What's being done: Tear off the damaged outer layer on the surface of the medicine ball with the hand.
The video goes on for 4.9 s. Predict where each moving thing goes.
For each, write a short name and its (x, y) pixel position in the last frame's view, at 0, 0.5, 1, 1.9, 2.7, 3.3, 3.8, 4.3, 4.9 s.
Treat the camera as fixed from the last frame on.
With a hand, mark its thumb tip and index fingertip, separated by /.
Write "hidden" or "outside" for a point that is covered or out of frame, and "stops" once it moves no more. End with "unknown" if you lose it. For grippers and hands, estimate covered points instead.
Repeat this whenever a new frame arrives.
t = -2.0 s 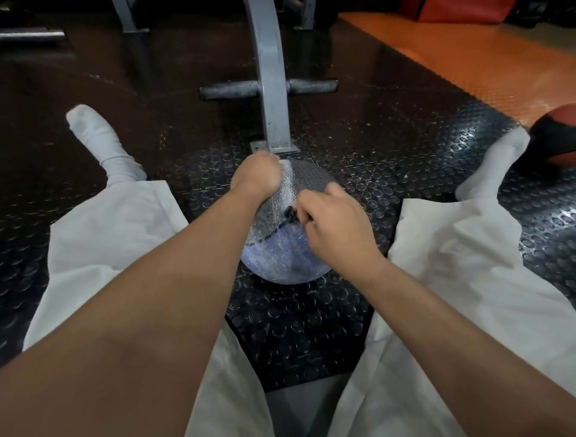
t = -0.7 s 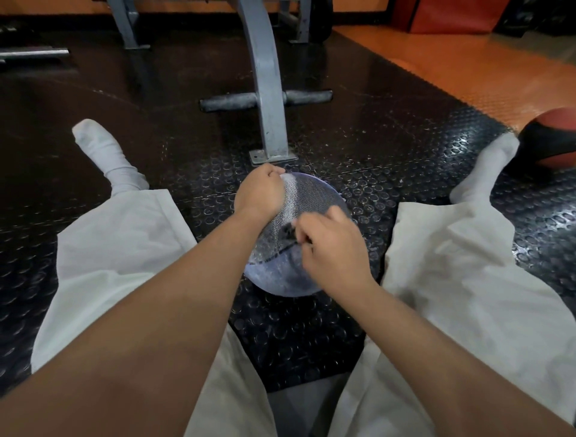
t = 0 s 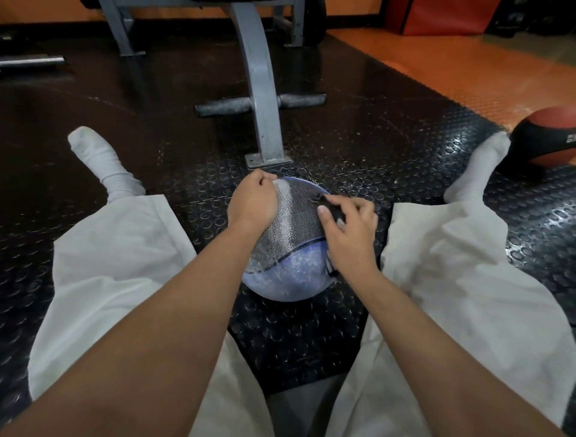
black strip of rubber ball skin: (333, 210) (292, 183) (365, 219) (310, 177) (312, 198) (301, 207) (296, 191) (296, 174) (295, 179)
left hand: (261, 178)/(277, 177) (260, 182)/(273, 182) (266, 180)/(282, 177) (274, 180)/(283, 173) (266, 181)/(279, 176) (266, 181)/(278, 177) (260, 179)/(271, 175) (268, 181)/(278, 178) (262, 182)/(272, 176)
right hand: (322, 206)/(323, 196) (271, 181)/(278, 176) (342, 202)/(342, 201) (295, 172)/(296, 172) (300, 191)/(295, 184) (287, 201)/(281, 194) (282, 187)/(279, 182) (286, 172)/(290, 167) (287, 177)/(290, 173)

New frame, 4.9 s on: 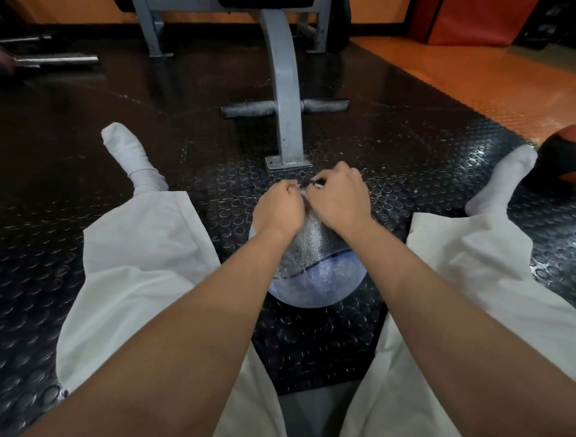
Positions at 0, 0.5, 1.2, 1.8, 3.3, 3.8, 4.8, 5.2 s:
blue and gray medicine ball: (311, 245) (316, 246) (322, 243) stops
black strip of rubber ball skin: (319, 184) (324, 172) (341, 179) (337, 183) (328, 223) (322, 253) (330, 272) (319, 274)
left hand: (286, 185)/(295, 179) (297, 185)/(304, 180) (309, 180)/(317, 178) (307, 180)/(316, 178) (309, 176)/(318, 177) (308, 177)/(321, 178) (313, 177)/(326, 177) (313, 175)/(323, 177)
right hand: (312, 181)/(314, 177) (317, 173)/(320, 172) (336, 178)/(340, 174) (334, 181)/(336, 173) (327, 220)/(336, 215) (315, 251)/(325, 238) (322, 265)/(314, 256) (309, 264)/(307, 260)

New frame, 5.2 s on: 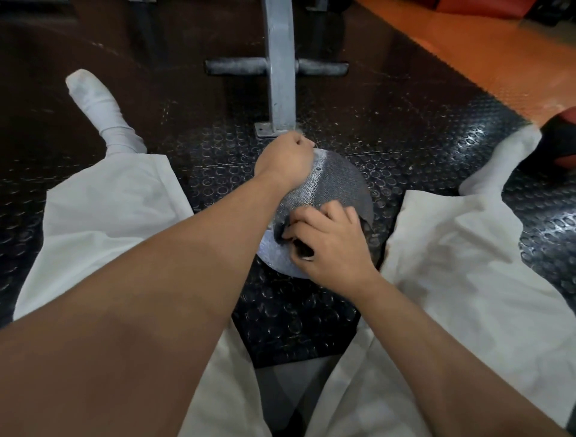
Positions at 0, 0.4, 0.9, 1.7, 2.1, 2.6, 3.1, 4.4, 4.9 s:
blue and gray medicine ball: (311, 214) (308, 211) (312, 213) (309, 215) (308, 215) (298, 217) (291, 220) (298, 226) (299, 227)
black strip of rubber ball skin: (302, 247) (338, 232) (321, 237) (348, 178) (340, 188) (323, 202) (308, 190) (314, 158) (315, 161)
left hand: (303, 140)/(314, 143) (300, 139)/(310, 148) (305, 140)/(313, 147) (306, 141)/(313, 149) (300, 142)/(308, 151) (287, 145)/(295, 158) (279, 151)/(290, 149) stops
right hand: (293, 237)/(291, 232) (325, 217)/(318, 219) (308, 227)/(305, 222) (328, 171)/(324, 167) (321, 180)/(315, 180) (305, 190)/(300, 187) (295, 184)/(298, 156) (301, 158)/(294, 153) (306, 158)/(298, 155)

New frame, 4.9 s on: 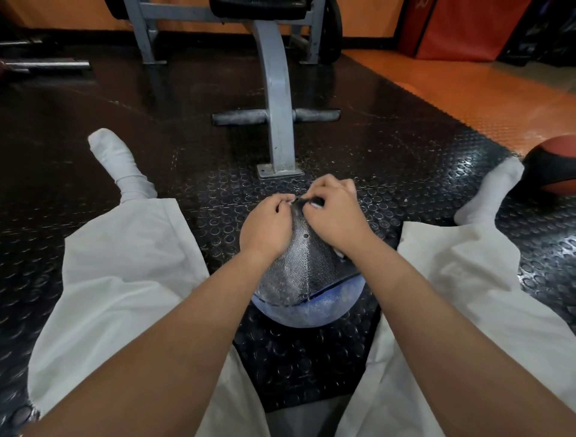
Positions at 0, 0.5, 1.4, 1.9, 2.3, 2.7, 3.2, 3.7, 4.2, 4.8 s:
blue and gray medicine ball: (303, 264) (304, 265) (301, 261) (303, 261) (310, 264) (312, 261) (311, 255) (314, 252) (313, 253) (309, 254)
black strip of rubber ball skin: (316, 203) (319, 199) (323, 219) (319, 210) (326, 203) (328, 190) (329, 192) (343, 204) (336, 216) (338, 210)
left hand: (280, 198)/(292, 192) (281, 201)/(298, 196) (277, 198)/(294, 192) (280, 197)/(298, 193) (291, 195)/(309, 195) (290, 195)/(310, 194) (294, 191)/(308, 189) (301, 190)/(315, 190) (302, 188)/(315, 190) (305, 187)/(318, 191)
right hand: (307, 200)/(299, 197) (309, 197)/(300, 198) (314, 216)/(300, 212) (310, 206)/(299, 202) (321, 199)/(308, 195) (319, 190)/(308, 191) (313, 187)/(310, 194) (323, 200)/(318, 200) (315, 212)/(312, 215) (318, 208)/(316, 207)

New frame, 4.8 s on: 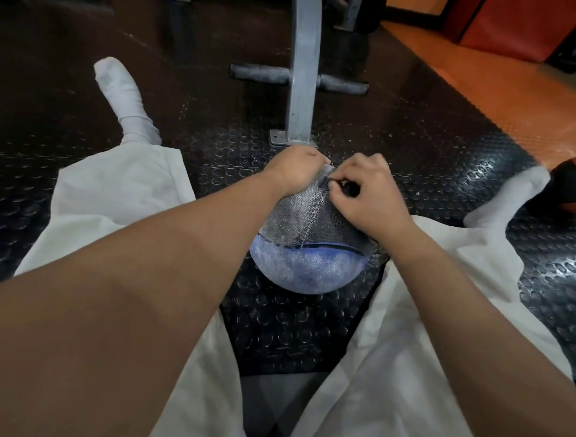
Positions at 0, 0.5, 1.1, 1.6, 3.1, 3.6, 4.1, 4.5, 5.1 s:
black strip of rubber ball skin: (349, 188) (336, 194) (323, 218) (339, 198) (342, 181) (339, 183) (346, 178) (361, 166) (317, 245)
right hand: (329, 182)/(327, 181) (314, 187)/(323, 197) (299, 207)/(314, 217) (312, 191)/(323, 203) (319, 175)/(326, 188) (321, 172)/(328, 189) (327, 168)/(334, 183) (337, 160)/(343, 173) (297, 230)/(311, 236)

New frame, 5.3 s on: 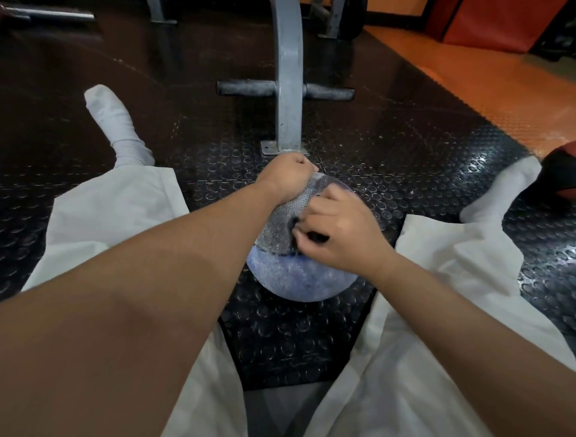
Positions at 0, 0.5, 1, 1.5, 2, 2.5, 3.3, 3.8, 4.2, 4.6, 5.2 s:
blue and gray medicine ball: (305, 237) (304, 239) (298, 247) (294, 256) (297, 256) (296, 257) (296, 256) (296, 257) (296, 257) (291, 253) (289, 253)
black strip of rubber ball skin: (316, 237) (342, 191) (346, 217) (317, 190) (320, 192) (320, 216) (314, 183) (311, 190) (338, 208) (310, 187) (297, 204)
left hand: (306, 164)/(317, 172) (307, 165)/(316, 176) (294, 172)/(308, 180) (277, 189)/(293, 188) (280, 189)/(296, 189) (284, 188)/(298, 190) (278, 189)/(293, 188) (280, 190)/(294, 191) (281, 189)/(294, 192) (278, 181)/(289, 189) (268, 184)/(280, 192)
right hand: (294, 225)/(305, 232) (315, 186)/(323, 196) (326, 204)/(327, 209) (301, 180)/(304, 187) (306, 182)/(305, 186) (302, 208)/(300, 206) (305, 177)/(300, 181) (301, 183)/(299, 186) (328, 197)/(325, 200) (302, 179)/(299, 174) (294, 199)/(287, 192)

